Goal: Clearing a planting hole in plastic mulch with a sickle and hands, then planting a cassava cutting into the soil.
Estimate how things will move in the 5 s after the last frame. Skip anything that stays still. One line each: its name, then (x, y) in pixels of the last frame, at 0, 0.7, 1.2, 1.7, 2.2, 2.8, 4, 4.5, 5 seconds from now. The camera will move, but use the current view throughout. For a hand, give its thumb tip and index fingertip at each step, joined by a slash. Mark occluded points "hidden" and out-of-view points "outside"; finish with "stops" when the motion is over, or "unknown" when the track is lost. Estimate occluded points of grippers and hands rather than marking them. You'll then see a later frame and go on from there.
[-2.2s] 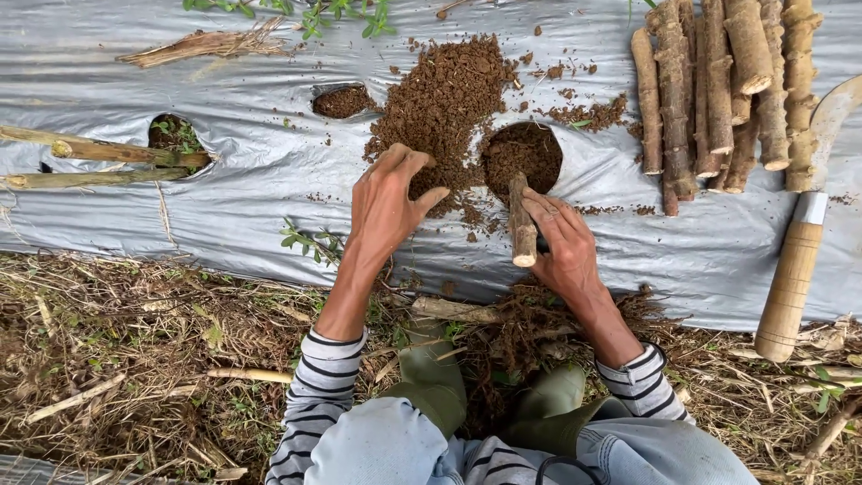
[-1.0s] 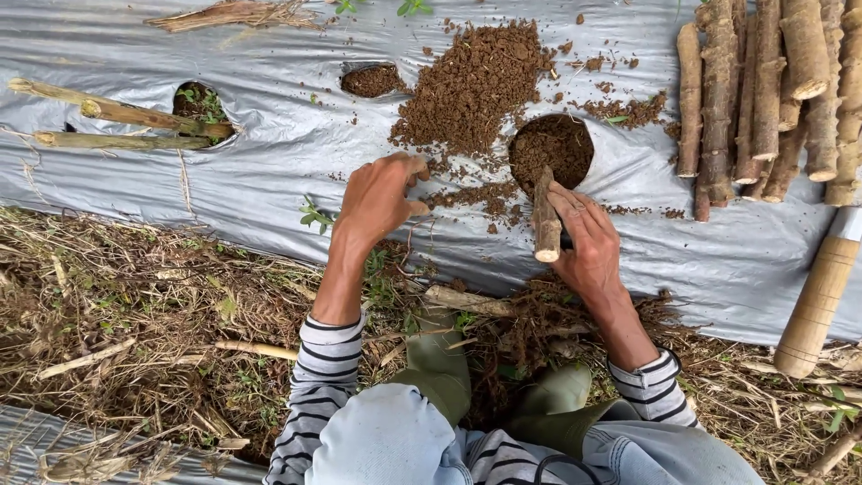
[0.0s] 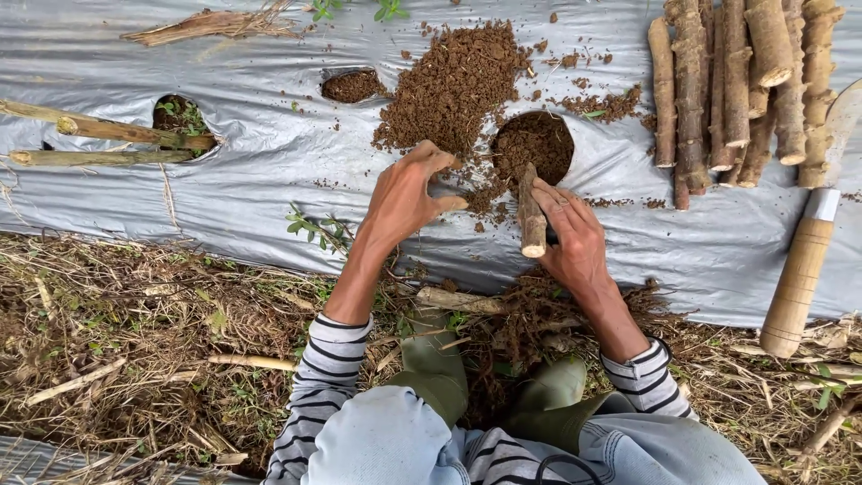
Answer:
pile of loose brown soil: (451, 89) (451, 89) (451, 89) (451, 89) (451, 89) (451, 89) (458, 79) (467, 71) (466, 78)
left hand: (464, 205)/(462, 166) (505, 210)/(503, 179) (504, 187)/(507, 178) (477, 207)/(472, 195) (501, 180)/(524, 162) (501, 180)/(525, 169) (422, 129)/(402, 93) (476, 113)/(472, 84) (538, 136)/(558, 107)
right hand: (536, 219)/(530, 191) (548, 216)/(529, 189) (548, 218)/(532, 191) (546, 222)/(531, 192) (547, 225)/(535, 187) (596, 161)/(618, 129) (603, 159)/(620, 135) (612, 190)/(632, 166) (612, 193)/(626, 162)

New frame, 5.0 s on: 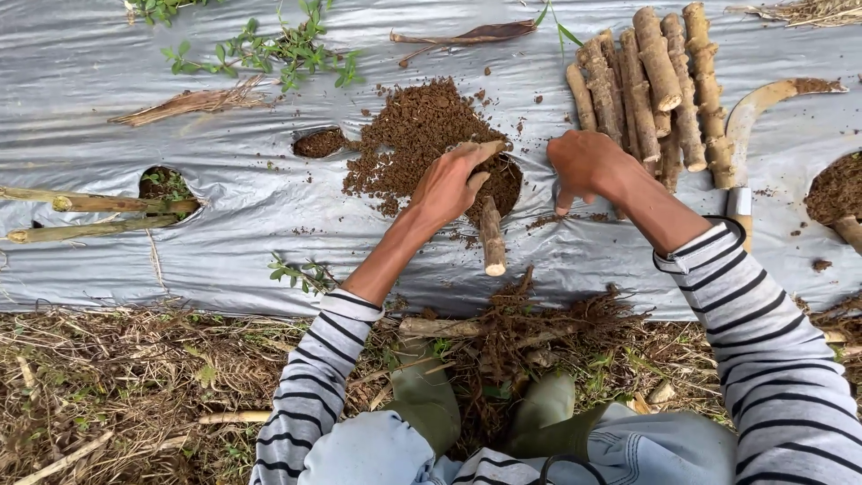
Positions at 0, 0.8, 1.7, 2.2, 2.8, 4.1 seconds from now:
left hand: (484, 177)/(497, 152) (492, 171)/(502, 160) (441, 196)/(442, 171) (411, 224)/(407, 197) (409, 244)/(417, 212) (477, 202)/(481, 191)

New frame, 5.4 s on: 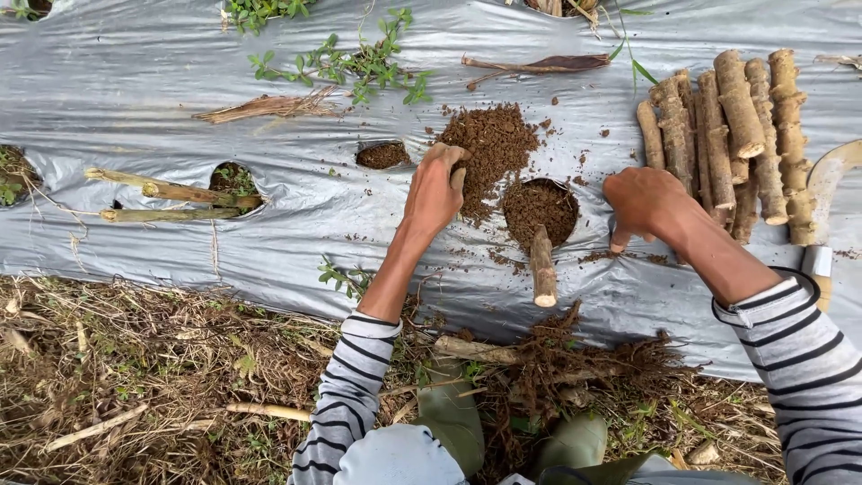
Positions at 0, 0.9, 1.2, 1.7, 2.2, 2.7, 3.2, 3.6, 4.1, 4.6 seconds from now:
left hand: (458, 172)/(462, 157) (477, 195)/(467, 172) (491, 219)/(485, 187) (453, 217)/(460, 200) (490, 240)/(489, 219) (523, 216)/(526, 204) (532, 223)/(539, 213) (570, 203)/(576, 185) (604, 186)/(617, 154) (548, 169)/(545, 147)

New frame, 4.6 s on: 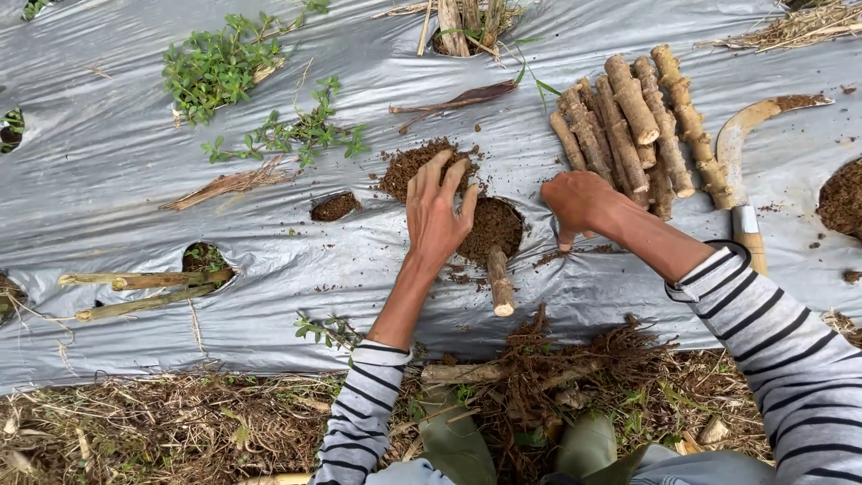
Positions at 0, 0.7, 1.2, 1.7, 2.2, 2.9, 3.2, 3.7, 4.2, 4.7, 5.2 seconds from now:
left hand: (477, 191)/(470, 172) (499, 219)/(504, 202) (523, 226)/(522, 215) (513, 228)/(512, 222) (470, 247)/(468, 235) (474, 229)/(480, 221) (469, 278)/(463, 269) (453, 275)/(455, 277) (475, 265)/(480, 265) (491, 240)/(496, 233) (507, 234)/(532, 234)

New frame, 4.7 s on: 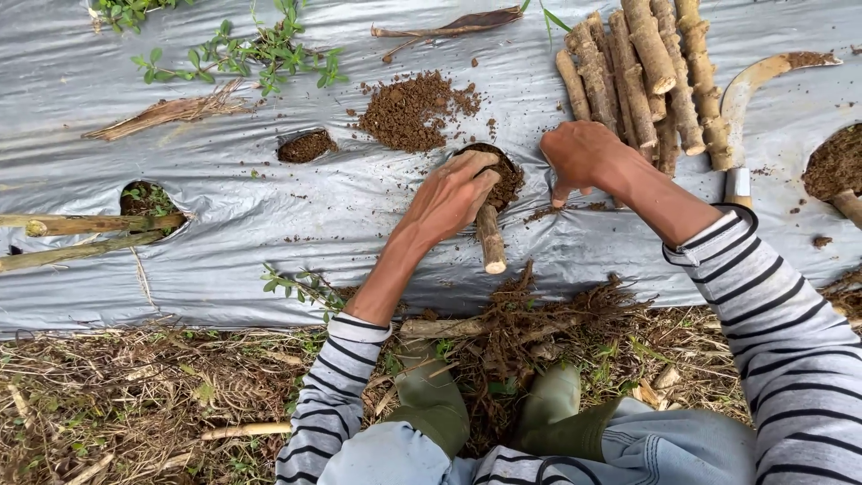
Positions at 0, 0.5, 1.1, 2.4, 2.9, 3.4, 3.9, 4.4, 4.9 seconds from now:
pile of loose brown soil: (411, 110) (411, 110) (411, 110) (433, 102) (448, 110) (467, 137) (468, 150) (483, 173) (479, 177)
left hand: (484, 191)/(489, 184) (501, 185)/(528, 186) (474, 184)/(492, 175) (461, 149)/(466, 131) (438, 157)/(450, 139) (469, 117)/(467, 90) (439, 128)/(419, 95) (460, 174)/(460, 140) (467, 189)/(463, 166)
right hand: (554, 198)/(569, 179) (554, 197)/(569, 179) (555, 198)/(570, 178) (558, 200)/(571, 179) (558, 204)/(572, 185) (557, 199)/(571, 180) (558, 202)/(572, 182) (555, 198)/(562, 173) (501, 185)/(490, 149)

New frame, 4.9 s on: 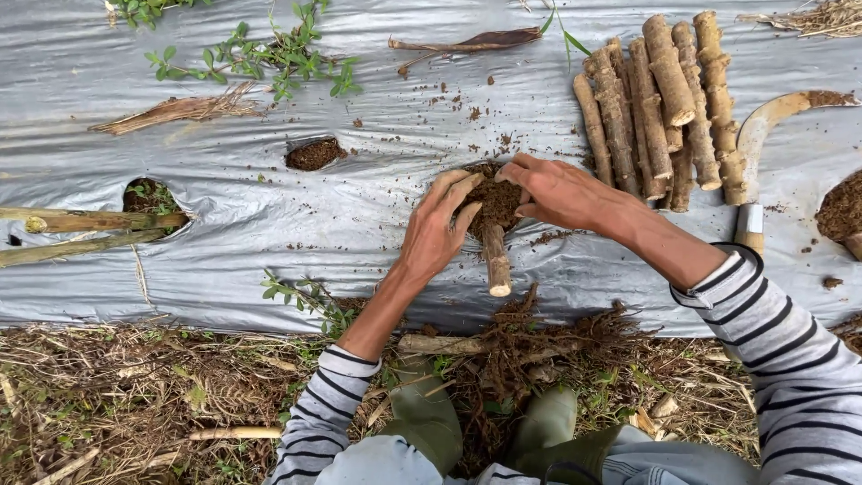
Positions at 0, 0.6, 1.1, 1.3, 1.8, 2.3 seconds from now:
left hand: (479, 206)/(476, 181) (457, 208)/(454, 190) (489, 223)/(504, 215) (498, 211)/(515, 204) (511, 217)/(526, 206) (414, 233)/(396, 250)
right hand: (514, 204)/(505, 167) (545, 223)/(540, 197) (552, 236)/(550, 214) (556, 244)/(556, 224) (556, 241)/(557, 229) (597, 261)/(609, 258)

